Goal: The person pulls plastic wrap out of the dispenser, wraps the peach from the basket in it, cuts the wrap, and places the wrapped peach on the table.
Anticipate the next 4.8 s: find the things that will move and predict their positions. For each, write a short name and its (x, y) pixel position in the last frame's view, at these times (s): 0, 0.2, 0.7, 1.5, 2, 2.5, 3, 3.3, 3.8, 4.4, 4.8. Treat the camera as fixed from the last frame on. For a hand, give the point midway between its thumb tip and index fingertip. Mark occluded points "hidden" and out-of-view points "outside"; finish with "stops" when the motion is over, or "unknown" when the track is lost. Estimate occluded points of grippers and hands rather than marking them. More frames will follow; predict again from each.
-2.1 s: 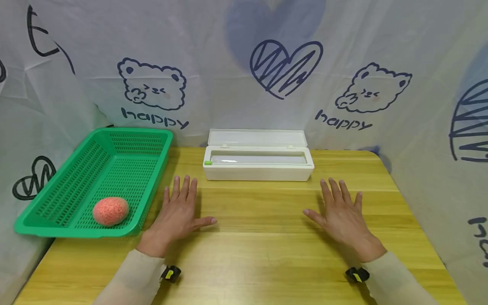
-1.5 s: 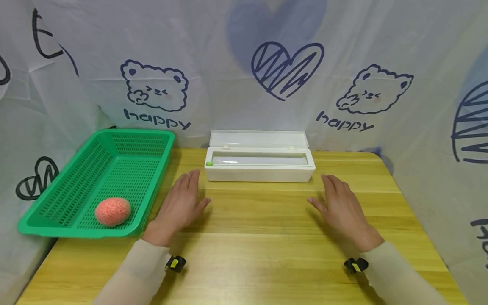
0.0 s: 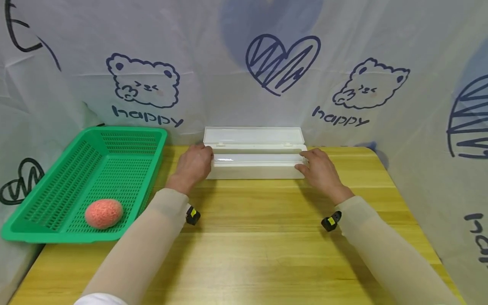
clear plastic wrap sheet: (256, 159) (256, 159) (256, 157) (254, 156) (254, 154) (254, 154) (256, 154) (257, 154) (257, 152) (258, 145) (259, 144)
left hand: (210, 157) (210, 154) (209, 148) (209, 146) (209, 144) (208, 146) (209, 152) (211, 153) (211, 146) (211, 135) (210, 131)
right hand: (295, 160) (295, 160) (293, 158) (290, 157) (294, 149) (297, 150) (297, 152) (300, 154) (299, 148) (306, 137) (312, 131)

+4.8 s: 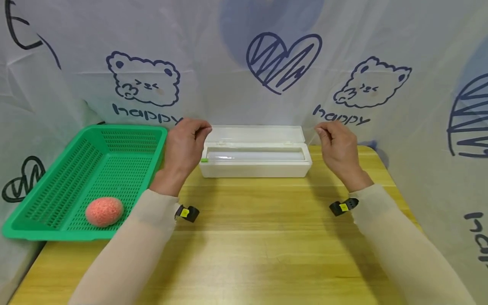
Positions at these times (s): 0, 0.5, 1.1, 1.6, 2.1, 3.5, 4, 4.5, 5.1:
clear plastic wrap sheet: (260, 142) (263, 140) (265, 142) (269, 143) (273, 151) (267, 227) (262, 235) stops
left hand: (211, 129) (209, 127) (206, 129) (202, 135) (197, 149) (186, 301) (197, 299) outside (206, 300)
right hand: (313, 130) (323, 125) (334, 126) (348, 128) (364, 134) (366, 283) outside stops

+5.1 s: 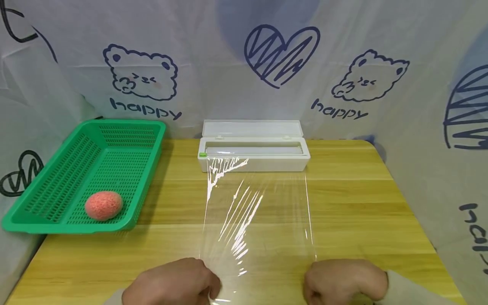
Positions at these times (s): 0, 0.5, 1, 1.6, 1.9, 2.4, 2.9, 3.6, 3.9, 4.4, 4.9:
left hand: (205, 291) (205, 279) (209, 284) (215, 239) (215, 239) (215, 236) (215, 236) (216, 233) stops
right hand: (318, 294) (326, 291) (285, 244) (289, 244) (295, 247) (289, 228) (290, 228) (289, 228) (288, 227) (288, 225) (288, 223)

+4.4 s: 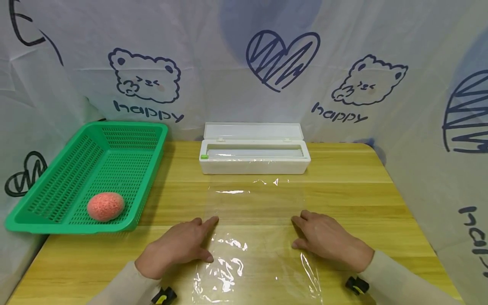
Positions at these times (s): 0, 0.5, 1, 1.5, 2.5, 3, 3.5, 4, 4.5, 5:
pink and yellow peach: (106, 207) (106, 207) (106, 207) (106, 207) (106, 207) (106, 202) (105, 198) (118, 169) (162, 170) (208, 187)
left hand: (216, 233) (216, 232) (215, 231) (212, 221) (118, 182) unknown
right hand: (288, 227) (288, 225) (288, 224) (284, 219) (275, 211) (275, 212) (276, 213) (275, 210) (271, 208) (264, 204)

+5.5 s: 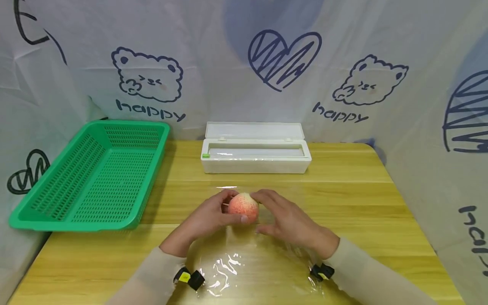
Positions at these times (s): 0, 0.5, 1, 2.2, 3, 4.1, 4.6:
pink and yellow peach: (243, 208) (253, 220) (261, 249) (261, 260) (264, 265) (262, 264) (262, 258)
left hand: (243, 204) (249, 217) (235, 231) (226, 276) (225, 289) (227, 269) (226, 263)
right hand: (251, 209) (252, 217) (259, 246) (255, 255) (260, 261) (259, 260) (259, 252)

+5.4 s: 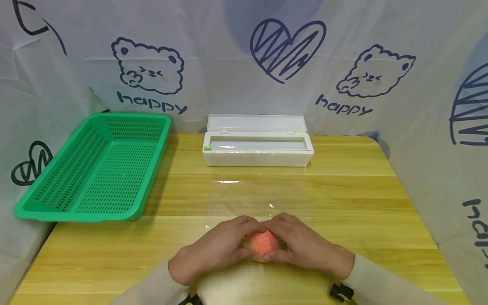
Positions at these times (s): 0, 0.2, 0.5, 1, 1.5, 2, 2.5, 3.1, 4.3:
pink and yellow peach: (263, 245) (262, 240) (261, 237) (261, 234) (261, 231) (259, 228) (260, 223) (260, 218) (260, 211)
clear plastic wrap sheet: (259, 208) (259, 207) (259, 205) (259, 204) (259, 204) (259, 200) (259, 196) (259, 193) (259, 186)
left hand: (261, 238) (259, 234) (257, 228) (257, 223) (257, 219) (256, 215) (254, 209) stops
right hand: (258, 237) (261, 234) (264, 223) (273, 241) (294, 211) (258, 229) (258, 216) (255, 210) (256, 194)

